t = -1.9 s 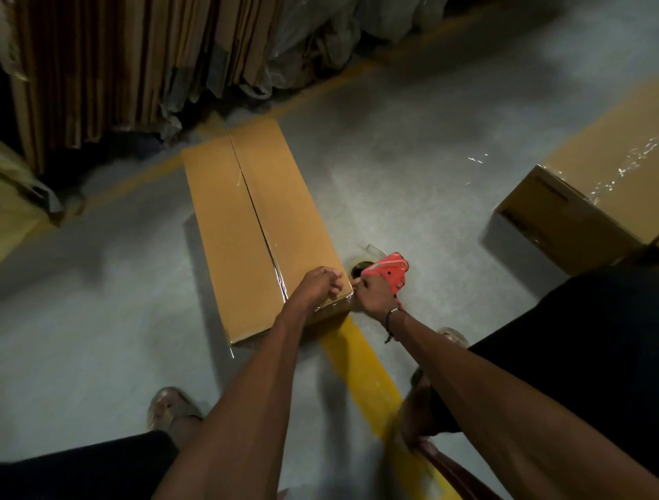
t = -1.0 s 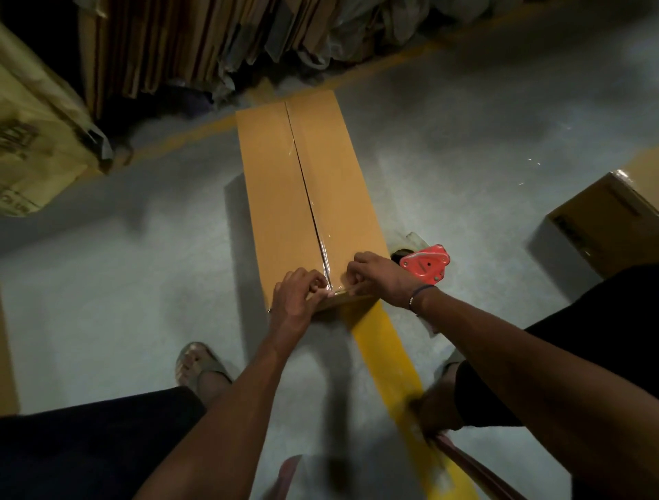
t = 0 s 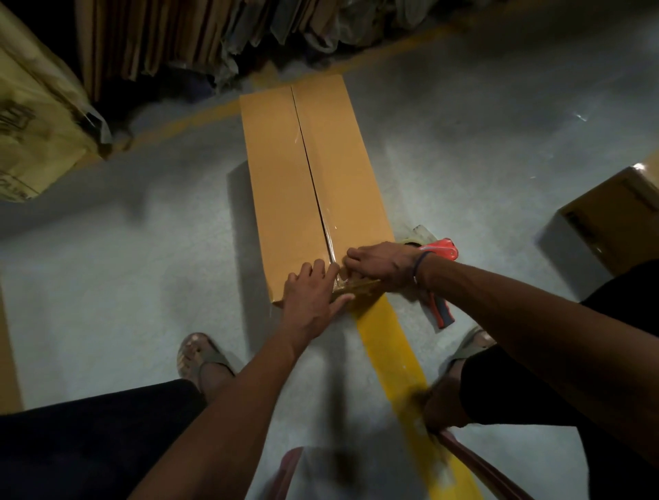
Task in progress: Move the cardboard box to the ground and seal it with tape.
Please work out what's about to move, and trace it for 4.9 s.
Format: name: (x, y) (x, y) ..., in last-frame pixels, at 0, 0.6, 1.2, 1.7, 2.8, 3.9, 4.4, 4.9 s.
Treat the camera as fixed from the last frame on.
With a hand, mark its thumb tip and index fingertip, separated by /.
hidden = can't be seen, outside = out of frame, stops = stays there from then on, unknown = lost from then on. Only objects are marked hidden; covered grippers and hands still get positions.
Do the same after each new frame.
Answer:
long brown cardboard box: (314, 186) (316, 191) (317, 194) (317, 193) (317, 191) (313, 189) (316, 194) (297, 213)
left hand: (350, 293)/(334, 270) (295, 307)/(288, 277) (262, 309)/(276, 289) (282, 306)/(280, 288) (309, 281)/(265, 279) (330, 282)/(263, 280) (297, 297)/(277, 289) (303, 323)/(287, 336)
right hand: (361, 283)/(351, 267) (378, 275)/(371, 266) (396, 277)/(375, 270) (381, 276)/(374, 267) (372, 266)/(397, 242) (349, 276)/(394, 241) (376, 272)/(395, 248) (391, 261)/(393, 229)

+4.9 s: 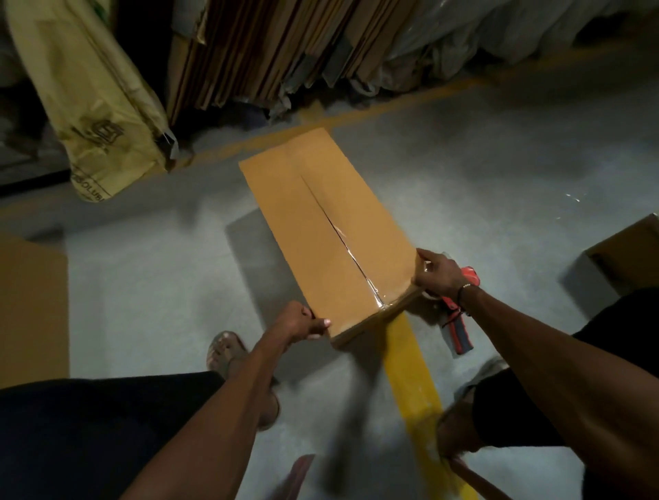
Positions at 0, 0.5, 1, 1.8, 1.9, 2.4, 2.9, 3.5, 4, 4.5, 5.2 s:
long brown cardboard box: (333, 230) (320, 233) (323, 234) (319, 216) (319, 220) (314, 234) (320, 245) (354, 222) (354, 222) (314, 210) (314, 209)
left hand: (329, 327)/(315, 337) (283, 238)/(247, 238) (261, 222)/(218, 178) (250, 231)/(205, 219) (247, 242)/(202, 228) (250, 273)/(207, 268) (268, 315)/(227, 314) (349, 324)/(356, 334) (314, 292)/(263, 272) (331, 292)/(276, 292) (369, 282)/(361, 265)
right hand: (415, 279)/(418, 251) (362, 262)/(406, 249) (355, 264)/(394, 251) (371, 219)/(394, 195) (365, 229)/(392, 200) (354, 263)/(371, 236) (342, 275)/(366, 248) (342, 295)/(399, 282) (326, 299)/(388, 296) (344, 273)/(383, 245) (425, 278)/(424, 287)

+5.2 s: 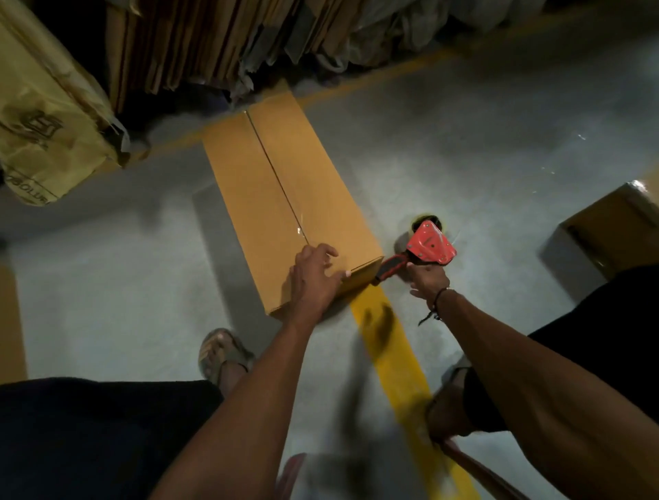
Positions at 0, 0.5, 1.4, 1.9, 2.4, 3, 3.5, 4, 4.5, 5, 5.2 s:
red tape dispenser with tape roll: (428, 244) (430, 240) (456, 210) (355, 324) (273, 437) (297, 378) (239, 325) (264, 262) (303, 262) (302, 272) (296, 271)
left hand: (350, 276)/(339, 258) (353, 260)/(341, 262) (329, 239)/(320, 249) (244, 314)/(259, 313) (258, 341)/(278, 331) (252, 322)/(259, 315) (226, 322)/(217, 302) (249, 303)/(248, 303) (270, 298)/(265, 304) (264, 306)/(263, 309) (263, 306)/(261, 306)
right hand: (407, 265)/(407, 275) (390, 260)/(391, 270) (450, 207)/(428, 228) (411, 283)/(385, 327) (367, 329)/(381, 392) (373, 277)/(379, 358) (329, 232)/(348, 307) (321, 219)/(345, 253) (337, 212)/(377, 253) (338, 233)/(372, 257) (329, 234)/(364, 257)

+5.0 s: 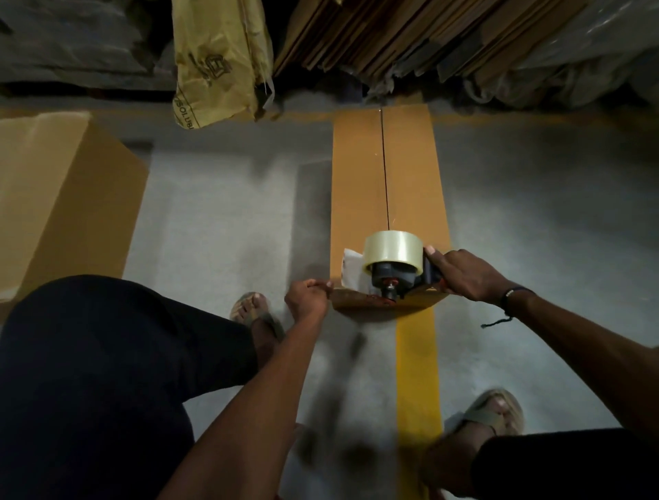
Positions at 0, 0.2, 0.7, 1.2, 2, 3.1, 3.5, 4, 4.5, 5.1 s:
long brown cardboard box: (387, 201) (387, 201) (387, 201) (387, 201) (387, 201) (394, 204) (405, 203) stops
red tape dispenser with tape roll: (391, 268) (387, 266) (379, 273) (377, 277) (406, 279) (476, 273) (486, 278) (489, 277) (490, 275) (491, 271)
left hand: (331, 283)/(328, 285) (329, 282)/(326, 282) (324, 285)/(325, 282) (328, 284)/(317, 282) (341, 281)/(332, 282) (407, 289)/(417, 281) (444, 269)/(433, 278) (517, 250)/(450, 263) (519, 244)/(472, 263) (519, 247)/(471, 260)
right hand: (429, 249)/(449, 284) (421, 246)/(441, 282) (415, 253)/(434, 285) (417, 260)/(419, 268) (437, 251)/(459, 277) (508, 250)/(525, 283) (522, 256)/(538, 290) (510, 252)/(523, 288) (511, 251)/(530, 284) (508, 247)/(531, 277)

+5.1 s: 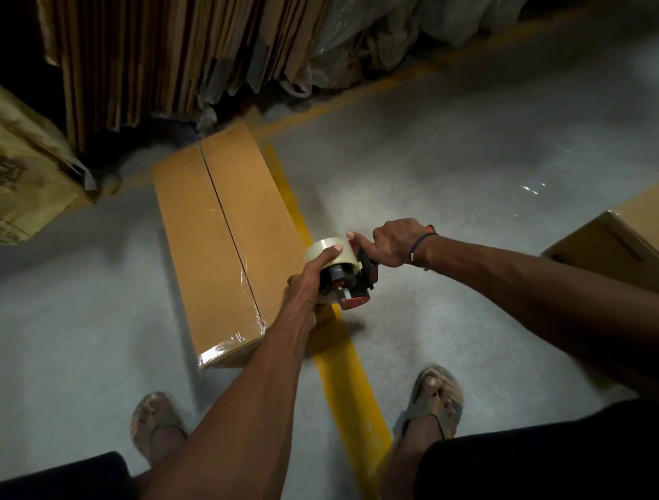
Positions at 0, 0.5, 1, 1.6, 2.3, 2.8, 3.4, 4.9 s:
red tape dispenser with tape roll: (343, 272) (339, 272) (344, 269) (341, 270) (363, 228) (367, 271) (360, 283) (360, 288)
left hand: (342, 244)/(325, 268) (330, 253)/(320, 272) (347, 238)/(330, 264) (345, 241)/(323, 267) (321, 289)/(313, 279) (318, 293)/(313, 278) (318, 293)/(313, 277) (261, 343)/(263, 317)
right hand: (349, 240)/(388, 257) (346, 239)/(388, 253) (349, 236)/(391, 261) (347, 237)/(387, 256) (387, 224)/(408, 233) (375, 303)/(385, 307) (366, 288)/(367, 288) (281, 321)/(274, 307)

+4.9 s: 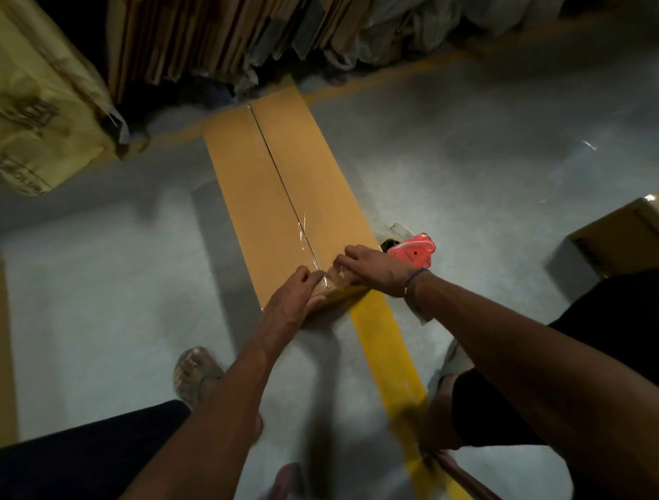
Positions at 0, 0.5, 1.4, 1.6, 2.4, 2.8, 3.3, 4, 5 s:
left hand: (324, 298)/(324, 275) (284, 315)/(288, 286) (263, 326)/(265, 287) (247, 342)/(268, 297) (277, 322)/(268, 297) (291, 311)/(266, 296) (293, 286)/(256, 288) (306, 280)/(251, 287) (300, 229)/(234, 232)
right hand: (345, 278)/(337, 265) (347, 282)/(326, 266) (304, 304)/(283, 286) (309, 302)/(280, 283) (299, 303)/(283, 286) (299, 318)/(289, 290) (328, 270)/(367, 241) (330, 272)/(369, 244) (314, 223)/(361, 219)

